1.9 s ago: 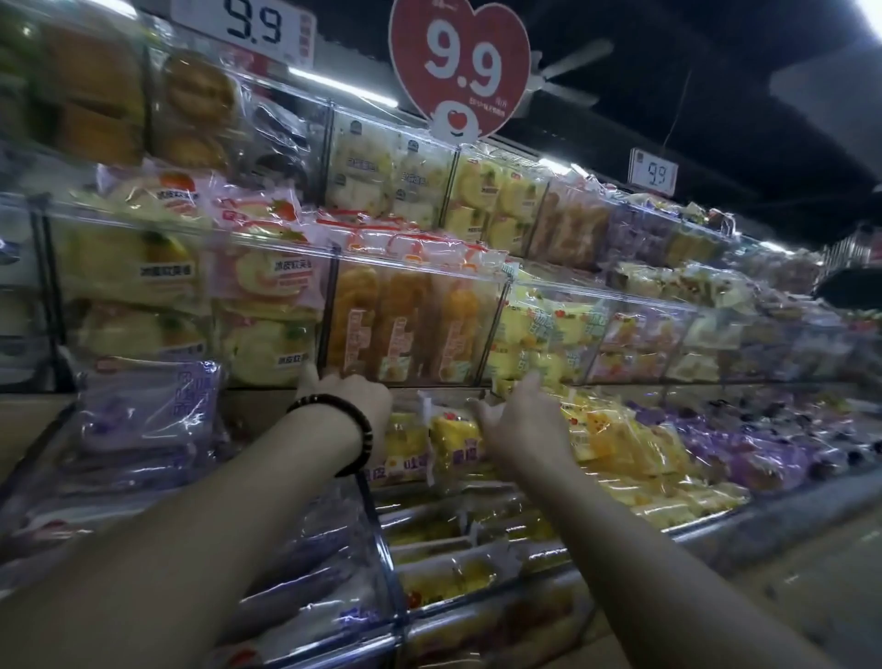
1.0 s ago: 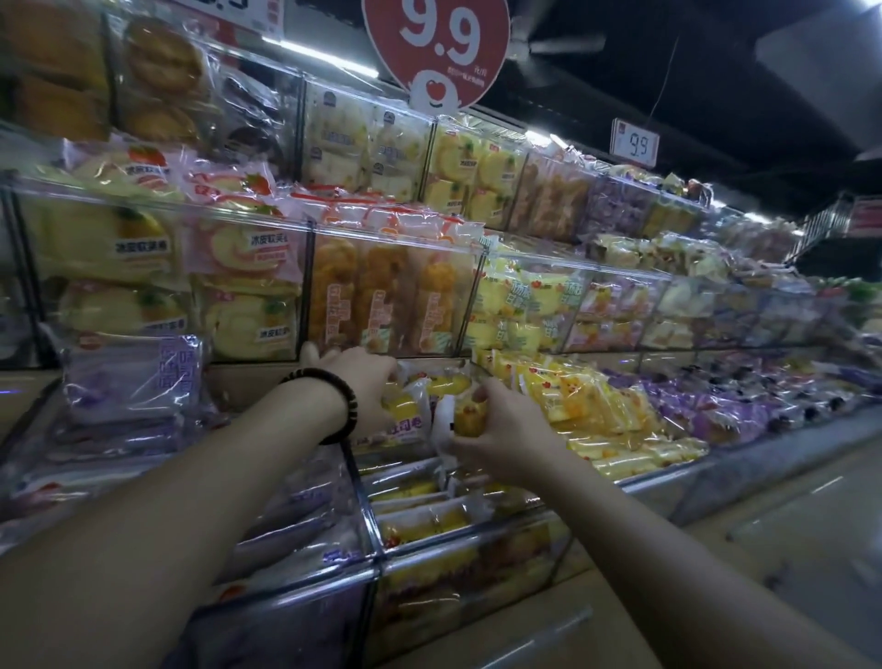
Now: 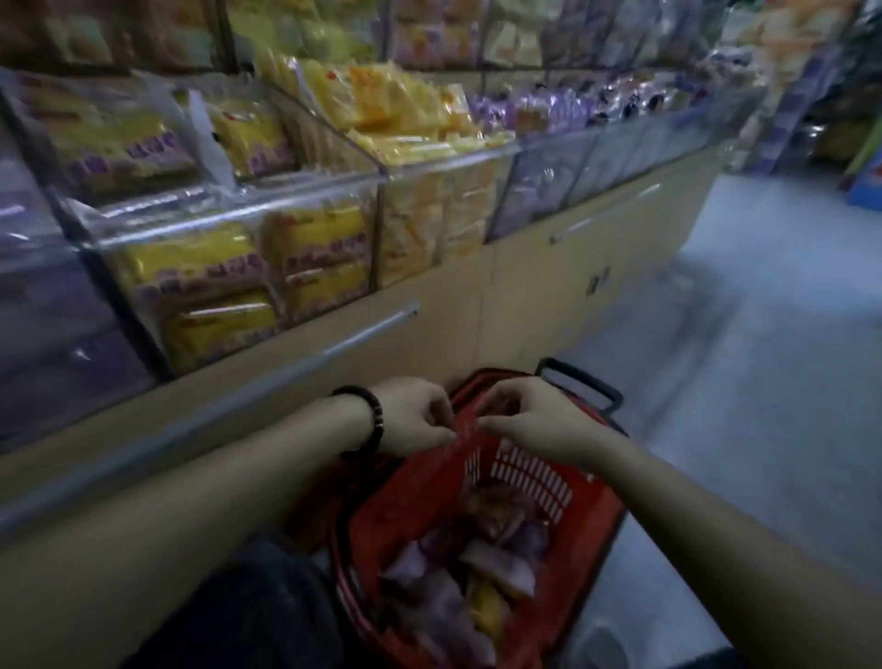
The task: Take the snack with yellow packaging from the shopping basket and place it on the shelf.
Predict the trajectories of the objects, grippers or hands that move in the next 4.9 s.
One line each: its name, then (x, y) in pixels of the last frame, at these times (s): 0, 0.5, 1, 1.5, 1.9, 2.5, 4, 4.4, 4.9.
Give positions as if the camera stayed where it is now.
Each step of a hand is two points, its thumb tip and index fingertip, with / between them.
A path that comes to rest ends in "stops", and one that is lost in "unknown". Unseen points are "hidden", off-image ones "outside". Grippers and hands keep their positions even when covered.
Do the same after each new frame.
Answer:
yellow toast roll packet: (485, 604) (485, 604) (480, 597) (453, 479) (421, 493) (427, 477) (199, 149) outside (48, 19)
yellow toast roll packet: hidden hidden hidden hidden (483, 568) (482, 576) (348, 247) (270, 35) (241, 139)
left hand: (463, 432)/(451, 425) (464, 486)/(452, 490) (449, 509)/(438, 504) (461, 508)/(434, 495) (405, 485)/(433, 476) (431, 478)/(431, 454) (338, 257)/(264, 163) outside (80, 17)/outside
right hand: (473, 417)/(478, 419) (498, 580)/(495, 560) (471, 610)/(483, 595) (462, 471)/(454, 505) (486, 562)/(505, 537) (488, 566)/(503, 561) (373, 274)/(354, 201) (311, 38)/outside (255, 125)/(223, 90)

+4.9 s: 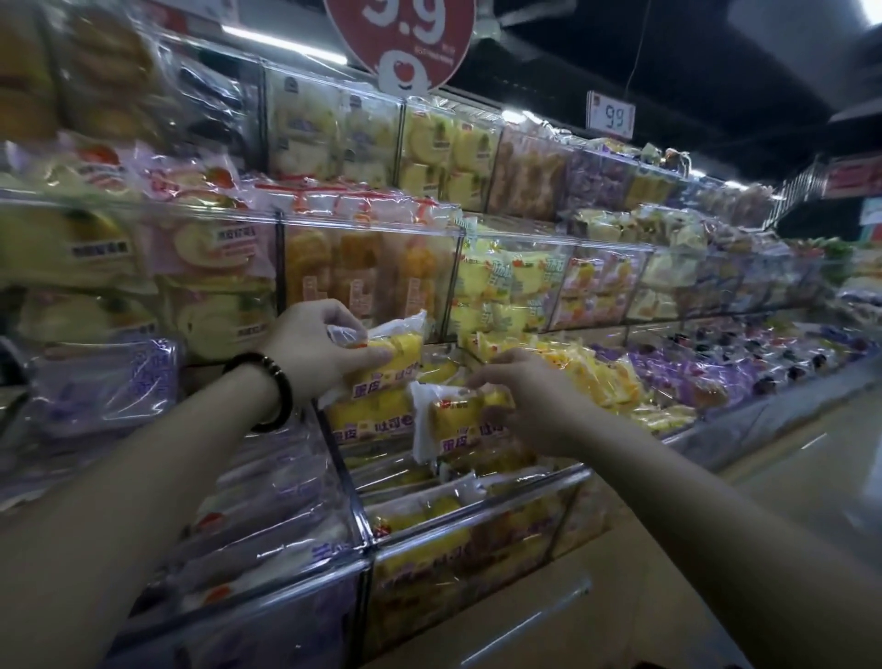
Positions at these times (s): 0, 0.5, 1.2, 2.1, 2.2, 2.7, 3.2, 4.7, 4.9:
yellow toast roll packet: (379, 360) (389, 391) (385, 418) (384, 441) stops
yellow toast roll packet: (462, 418) (479, 423) (477, 426) (484, 431) stops
left hand: (395, 354)/(367, 338) (381, 396)/(390, 360) (378, 409)/(409, 400) (454, 390)/(450, 382) (516, 417)/(518, 420) outside outside outside outside
right hand: (479, 413)/(459, 384) (499, 414)/(482, 386) (501, 423)/(483, 389) (537, 428)/(531, 419) (562, 444)/(559, 443) outside outside outside outside

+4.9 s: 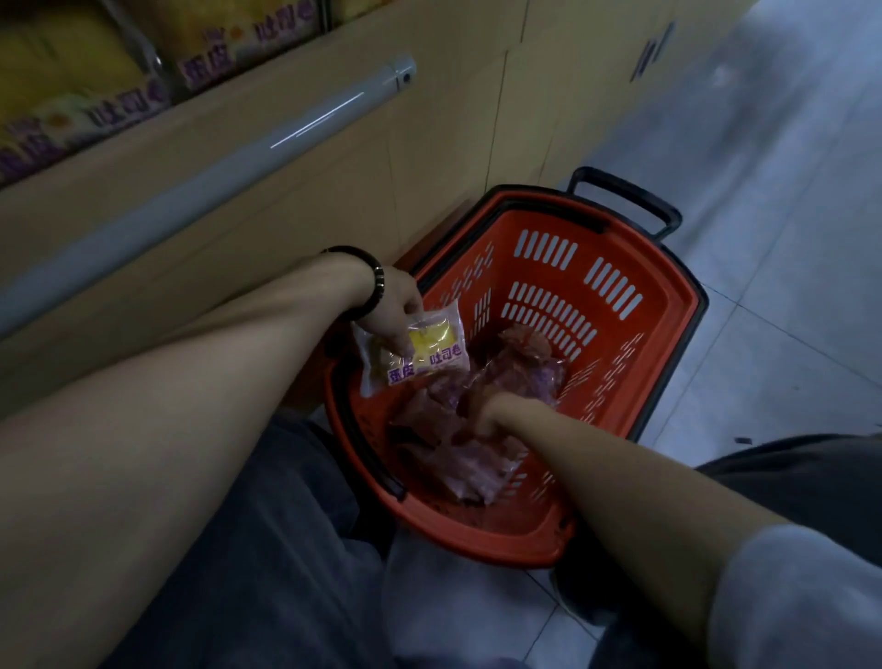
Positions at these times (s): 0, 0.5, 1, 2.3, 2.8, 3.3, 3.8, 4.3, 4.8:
yellow toast roll packet: (416, 348) (418, 342) (413, 319) (440, 281) (174, 6) hidden outside outside outside
yellow toast roll packet: hidden (474, 409) (505, 371) (514, 241) outside hidden outside outside outside
left hand: (411, 354)/(412, 330) (413, 346)/(413, 329) (400, 331)/(402, 311) (510, 206)/(498, 234) unknown
right hand: (450, 438)/(463, 414) (482, 413)/(476, 390) (546, 329)/(537, 345) (531, 238)/(531, 195) unknown

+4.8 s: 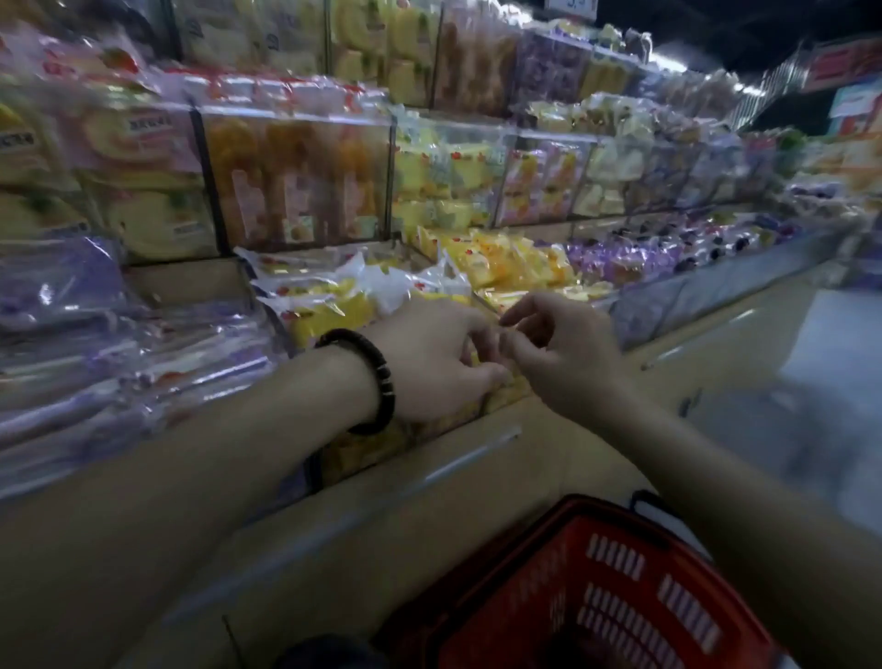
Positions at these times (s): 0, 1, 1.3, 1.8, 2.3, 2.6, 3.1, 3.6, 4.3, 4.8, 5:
yellow toast roll packet: hidden outside outside (572, 660) (520, 632) (517, 628) (512, 620) (521, 593) (406, 463) (361, 300) (354, 324)
yellow toast roll packet: hidden outside outside outside outside outside outside (602, 634) (569, 384) (492, 252) (483, 261)
left hand: (513, 366)/(498, 368) (544, 622)/(534, 630) (542, 623)/(532, 631) (528, 661)/(559, 605) (521, 608)/(511, 594) (520, 597)/(510, 590) (514, 592)/(504, 583) (521, 564)/(530, 561) (391, 414)/(398, 407) (335, 279)/(332, 267) (303, 315)/(326, 301)
right hand: (507, 331)/(505, 329) outside outside outside/(566, 651) outside outside outside (666, 629)/(636, 615) (604, 381)/(597, 340) (522, 260)/(525, 236) (513, 264)/(510, 246)

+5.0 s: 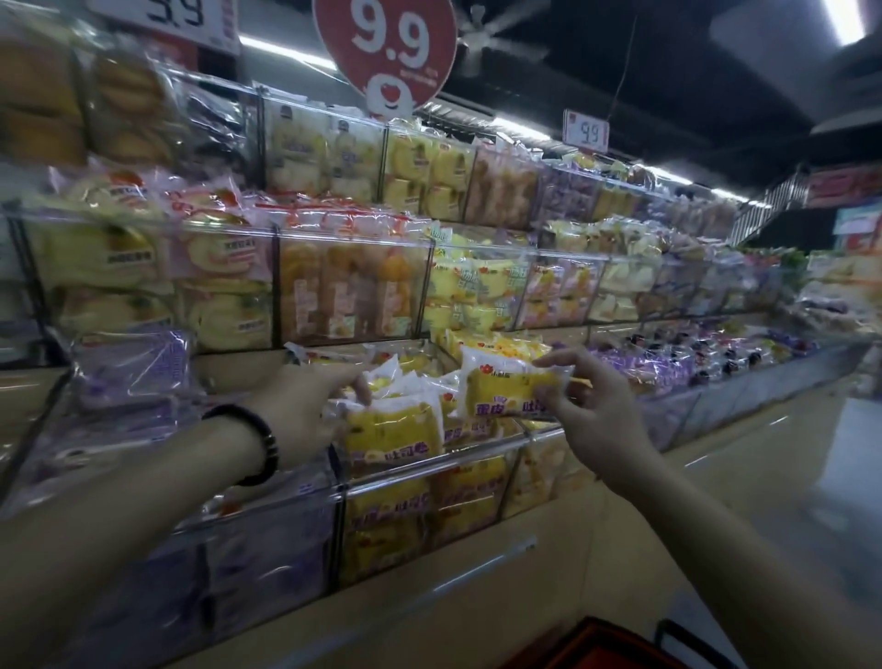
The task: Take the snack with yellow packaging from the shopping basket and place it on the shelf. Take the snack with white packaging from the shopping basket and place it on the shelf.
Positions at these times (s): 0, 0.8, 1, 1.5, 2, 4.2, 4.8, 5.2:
yellow toast roll packet: (390, 430) (408, 422) (413, 427) (380, 426) stops
yellow toast roll packet: (510, 386) (472, 416) (467, 423) (477, 418) stops
left hand: (346, 417)/(367, 406) (415, 434)/(418, 409) (417, 437)/(418, 406) (527, 527)/(521, 516) outside outside outside outside
right hand: (536, 385)/(534, 370) (477, 420)/(465, 388) (468, 421)/(455, 399) (551, 488)/(549, 489) outside unknown

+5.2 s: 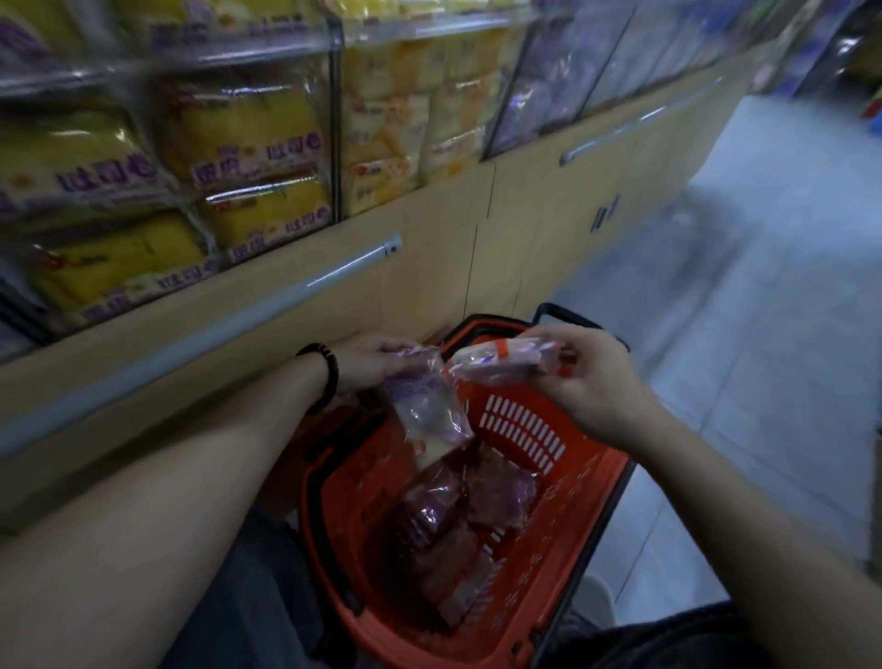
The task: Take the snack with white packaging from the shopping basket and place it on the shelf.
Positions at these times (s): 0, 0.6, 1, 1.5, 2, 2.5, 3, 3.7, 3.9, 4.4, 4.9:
white snack packet with purple print: (427, 407) (427, 365) (443, 368) (453, 344) outside hidden hidden hidden hidden hidden hidden
white snack packet with purple print: (507, 360) (551, 324) (520, 341) (529, 380) (356, 403) hidden hidden outside outside outside outside
left hand: (437, 364)/(436, 361) (436, 319)/(442, 324) (428, 407)/(442, 365) (427, 367)/(442, 329) outside unknown
right hand: (519, 372)/(512, 358) (580, 302)/(556, 314) (547, 373)/(552, 325) (549, 323)/(544, 312) (402, 252)/(396, 204) unknown

